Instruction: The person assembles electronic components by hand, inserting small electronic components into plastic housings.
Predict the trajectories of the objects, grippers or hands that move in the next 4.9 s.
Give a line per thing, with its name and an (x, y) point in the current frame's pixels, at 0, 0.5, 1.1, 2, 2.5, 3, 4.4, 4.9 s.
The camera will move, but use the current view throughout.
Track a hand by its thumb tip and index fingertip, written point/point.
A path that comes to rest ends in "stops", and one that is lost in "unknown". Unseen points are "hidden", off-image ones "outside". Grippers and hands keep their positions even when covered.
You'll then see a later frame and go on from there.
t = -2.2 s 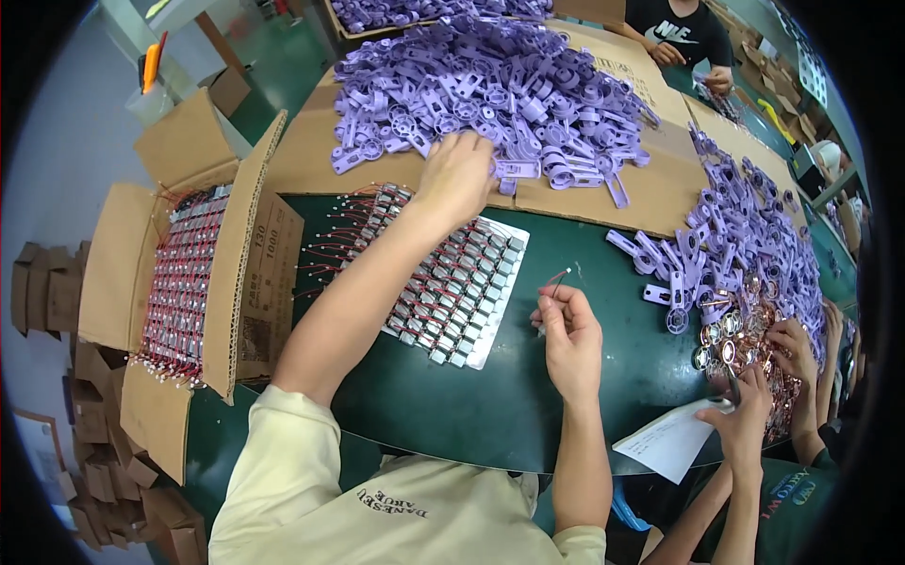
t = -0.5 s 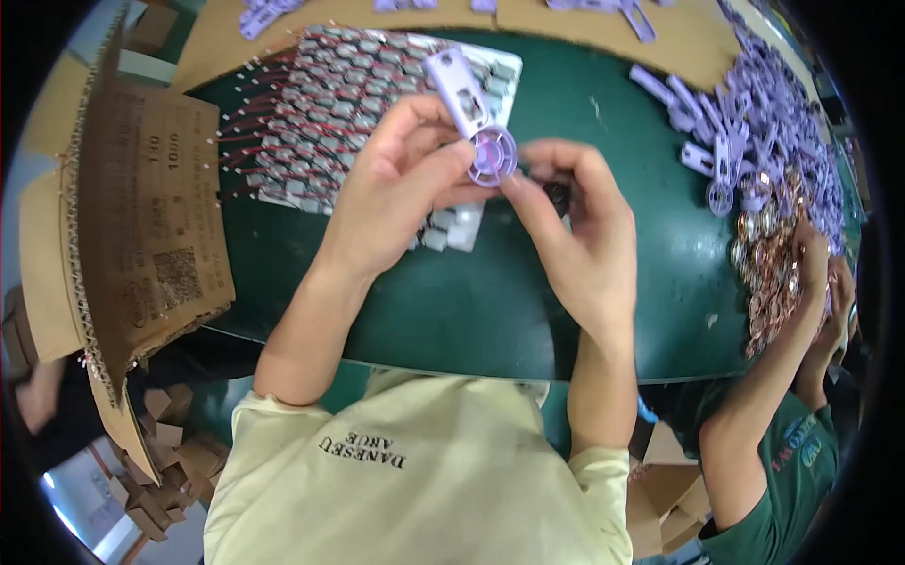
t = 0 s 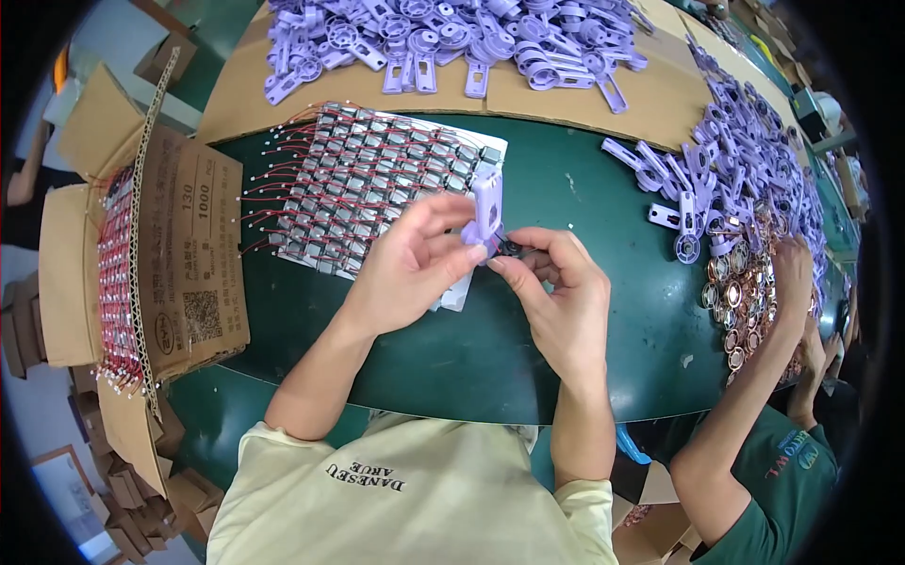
purple plastic fan housing: (486, 212) (470, 214) (494, 214) (498, 216) (508, 221) hidden hidden hidden
purple plastic fan housing: hidden hidden hidden hidden hidden hidden (540, 154) (521, 218)
small motor with red wire: (509, 249) (483, 245) (495, 247) (503, 250) (505, 254) hidden hidden hidden
left hand: (476, 251)/(473, 201) (484, 253)/(487, 217) (479, 259)/(489, 221) (483, 263)/(491, 222) (504, 269)/(484, 247) (419, 75)/(391, 66) (544, 179)/(552, 158) (502, 250)/(517, 220)
right hand: (499, 265)/(517, 238) (505, 266)/(513, 239) (515, 243)/(512, 228) (510, 255)/(512, 225) (497, 255)/(503, 232) (590, 207)/(607, 185) (587, 263)/(593, 240) (560, 248)/(565, 242)

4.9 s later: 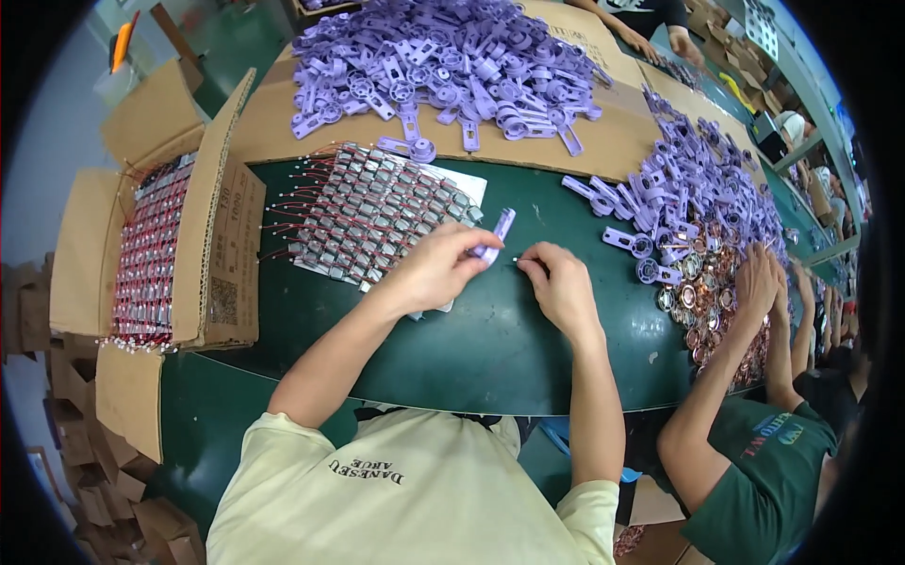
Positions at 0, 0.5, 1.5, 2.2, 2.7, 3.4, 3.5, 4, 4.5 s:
purple plastic fan housing: (495, 239) (458, 213) (461, 225) (434, 214) (436, 213) (459, 228) (461, 228) (452, 219) (464, 224)
small motor with red wire: (540, 268) (507, 249) (506, 259) (482, 254) (505, 248) (482, 245) (481, 244) (459, 244) (470, 248)
left hand: (481, 264)/(492, 240) (445, 226)/(454, 207) (460, 248)/(464, 222) (436, 233)/(434, 210) (439, 232)/(436, 209) (460, 257)/(465, 230) stops
right hand: (528, 264)/(532, 259) (481, 232)/(486, 227) (480, 244)/(485, 240) (468, 263)/(476, 232) (484, 253)/(489, 234) (476, 257)/(484, 244) (476, 255)/(484, 243) (476, 251)/(485, 235) (486, 244)/(487, 233)

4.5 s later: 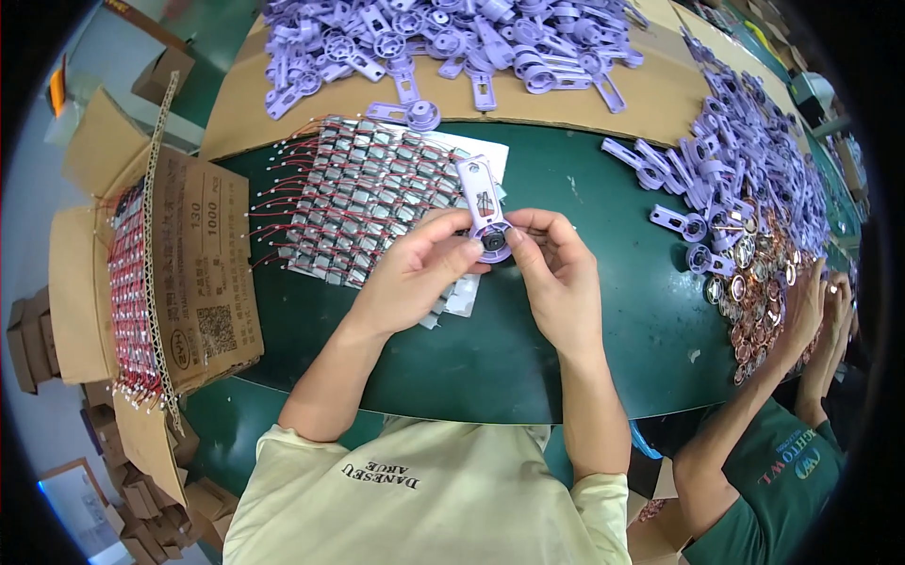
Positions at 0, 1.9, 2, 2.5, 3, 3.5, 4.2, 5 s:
purple plastic fan housing: (404, 113) (426, 92) (418, 110) (447, 185) (458, 191) (469, 200) (472, 210) (437, 189)
small motor with red wire: hidden hidden hidden (559, 221) (550, 246) (529, 262) (530, 262) (516, 244)
row of small silver motors stuck together: hidden (457, 264) (457, 264) (482, 275) (472, 296) stops
left hand: (476, 245)/(485, 214) (453, 111)/(429, 83) (439, 134)/(424, 99) (440, 209)/(444, 183) (453, 213)/(473, 195) (463, 224)/(468, 191) (479, 241)/(478, 206) (449, 220)/(436, 178)
right hand: (512, 236)/(514, 218) (505, 209)/(502, 183) (505, 207)/(509, 195) (539, 200)/(541, 201) (518, 219)/(524, 219) (497, 235)/(511, 242) (500, 238)/(507, 234) (512, 254)/(520, 227)

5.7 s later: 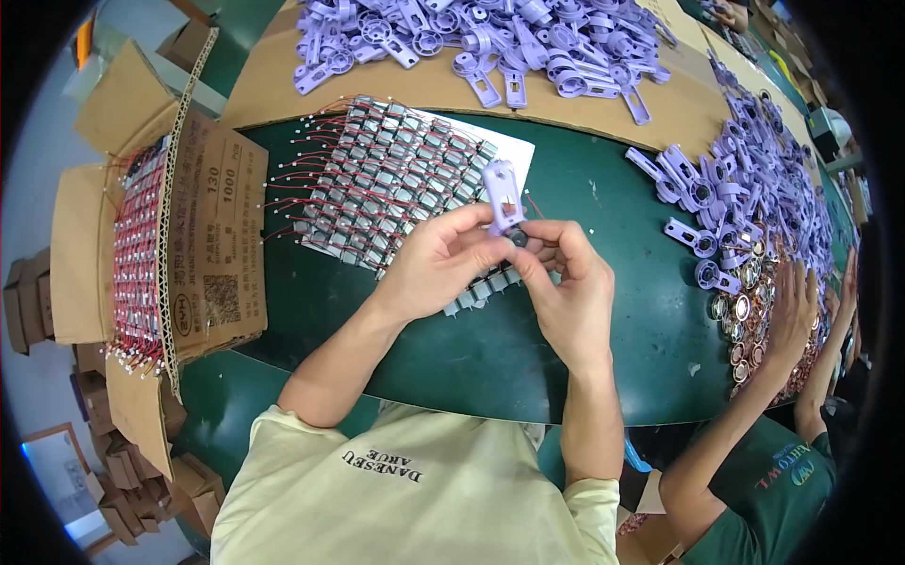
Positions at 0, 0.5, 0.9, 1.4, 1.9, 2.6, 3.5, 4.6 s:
purple plastic fan housing: (503, 198) (493, 200) (500, 205) (514, 204) (518, 217) (515, 215) (683, 206) (683, 206)
small motor with red wire: (518, 237) (499, 235) (505, 239) (525, 235) (532, 247) (521, 247) hidden hidden
left hand: (503, 251)/(512, 219) (502, 247)/(510, 206) (508, 239)/(512, 212) (505, 252)/(512, 223) (510, 256)/(523, 229) (522, 265)/(504, 237) (492, 59)/(460, 47) (443, 140)/(452, 127)
right hand: (520, 255)/(528, 228) (518, 245)/(524, 219) (525, 241)/(528, 221) (524, 236)/(531, 212) (532, 235)/(533, 217) (521, 249)/(532, 226) (600, 229)/(596, 215) (557, 263)/(548, 246)

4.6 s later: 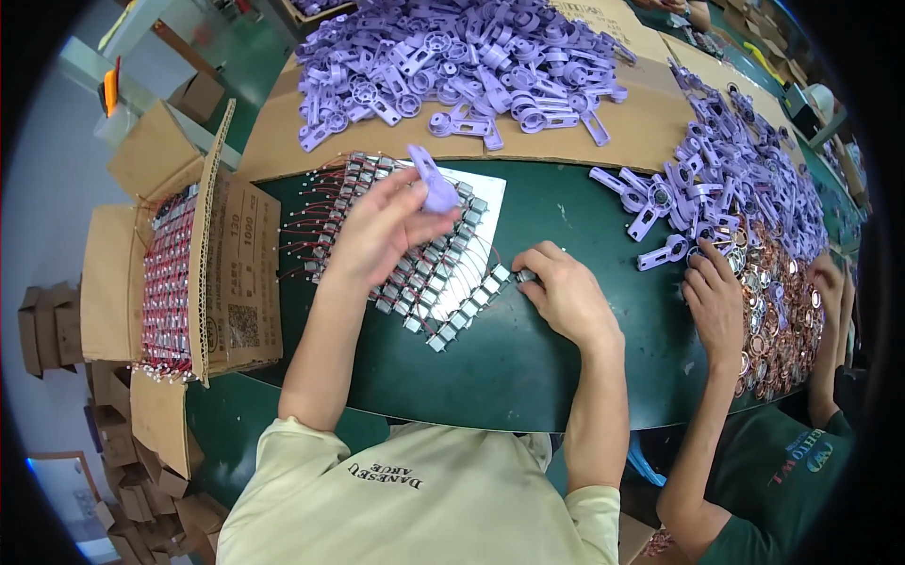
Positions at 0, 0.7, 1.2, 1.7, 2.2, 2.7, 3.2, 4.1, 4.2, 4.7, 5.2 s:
purple plastic fan housing: (433, 181) (455, 224) (471, 239) (468, 237) (467, 238) (467, 241) (471, 244) (441, 231) (440, 230) (472, 250) (457, 235)
small motor with red wire: (526, 275) (508, 283) (526, 275) (520, 283) (520, 284) (520, 286) (523, 285) (508, 268) (505, 267) (498, 264) (467, 258)
left hand: (418, 186)/(428, 174) (443, 247)/(459, 227) (465, 265)/(468, 239) (466, 266)/(471, 237) (474, 275)/(473, 240) (478, 283)/(477, 247) (481, 283)/(477, 245) (452, 256)/(444, 226) (448, 256)/(443, 226) (476, 282)/(482, 253) (473, 269)/(475, 236)
right hand: (534, 283)/(523, 268) (505, 258)/(494, 270) (507, 258)/(511, 260) (496, 265)/(507, 263) (493, 264)/(501, 259) (493, 266)/(497, 262) (497, 264)/(503, 261) (501, 273)/(503, 259) (502, 275)/(507, 258) (494, 279)/(501, 257) (491, 272)/(495, 253)

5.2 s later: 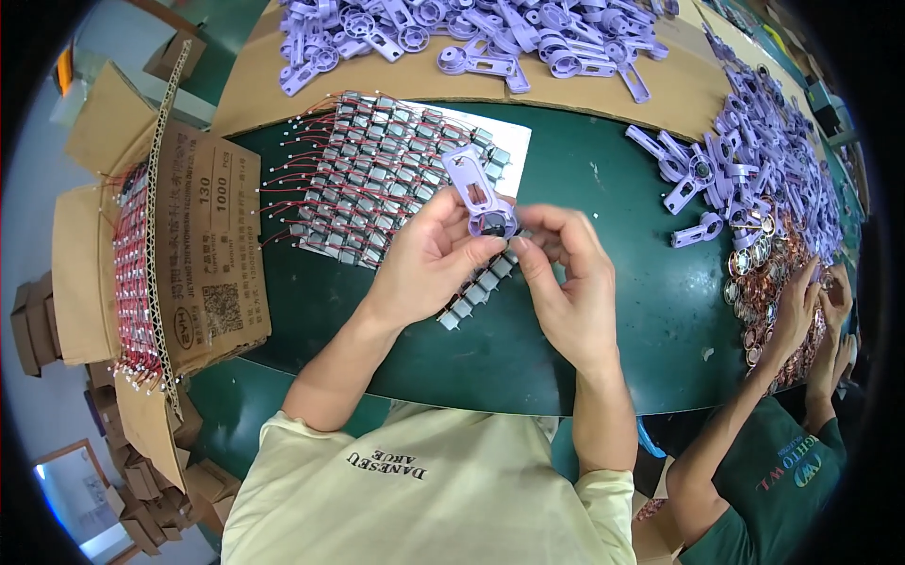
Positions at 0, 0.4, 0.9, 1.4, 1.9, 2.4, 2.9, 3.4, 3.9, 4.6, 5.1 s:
purple plastic fan housing: (479, 194) (501, 198) (502, 214) (503, 217) (505, 207) (703, 183) hidden hidden hidden hidden hidden
purple plastic fan housing: (474, 62) (474, 62) (474, 62) (474, 62) (474, 62) (483, 66) (469, 141) (464, 179) (495, 192) (497, 197) (468, 179)
small motor with red wire: (492, 223) (502, 233) (526, 234) (528, 235) (516, 238) hidden hidden hidden hidden hidden hidden
small motor with red wire: hidden hidden hidden hidden hidden hidden (517, 203) (572, 236) (558, 256) (562, 259) (520, 271)
left hand: (498, 236)/(500, 195) (497, 248)/(503, 210) (502, 254)/(514, 221) (504, 261)/(513, 228) (507, 255)/(507, 227) (463, 77)/(478, 52) (476, 166)/(475, 142) (470, 197)/(487, 172) (488, 216)/(501, 182) (510, 240)/(512, 209) (475, 196)/(475, 183)
right hand: (520, 241)/(527, 219) (520, 235)/(523, 216) (519, 234)/(523, 214) (517, 240)/(523, 219) (514, 241)/(524, 219) (693, 200)/(707, 197) (504, 204)/(513, 184) (553, 205)/(547, 201) (522, 227)/(532, 228) (527, 234)/(534, 230) (508, 286)/(502, 261)

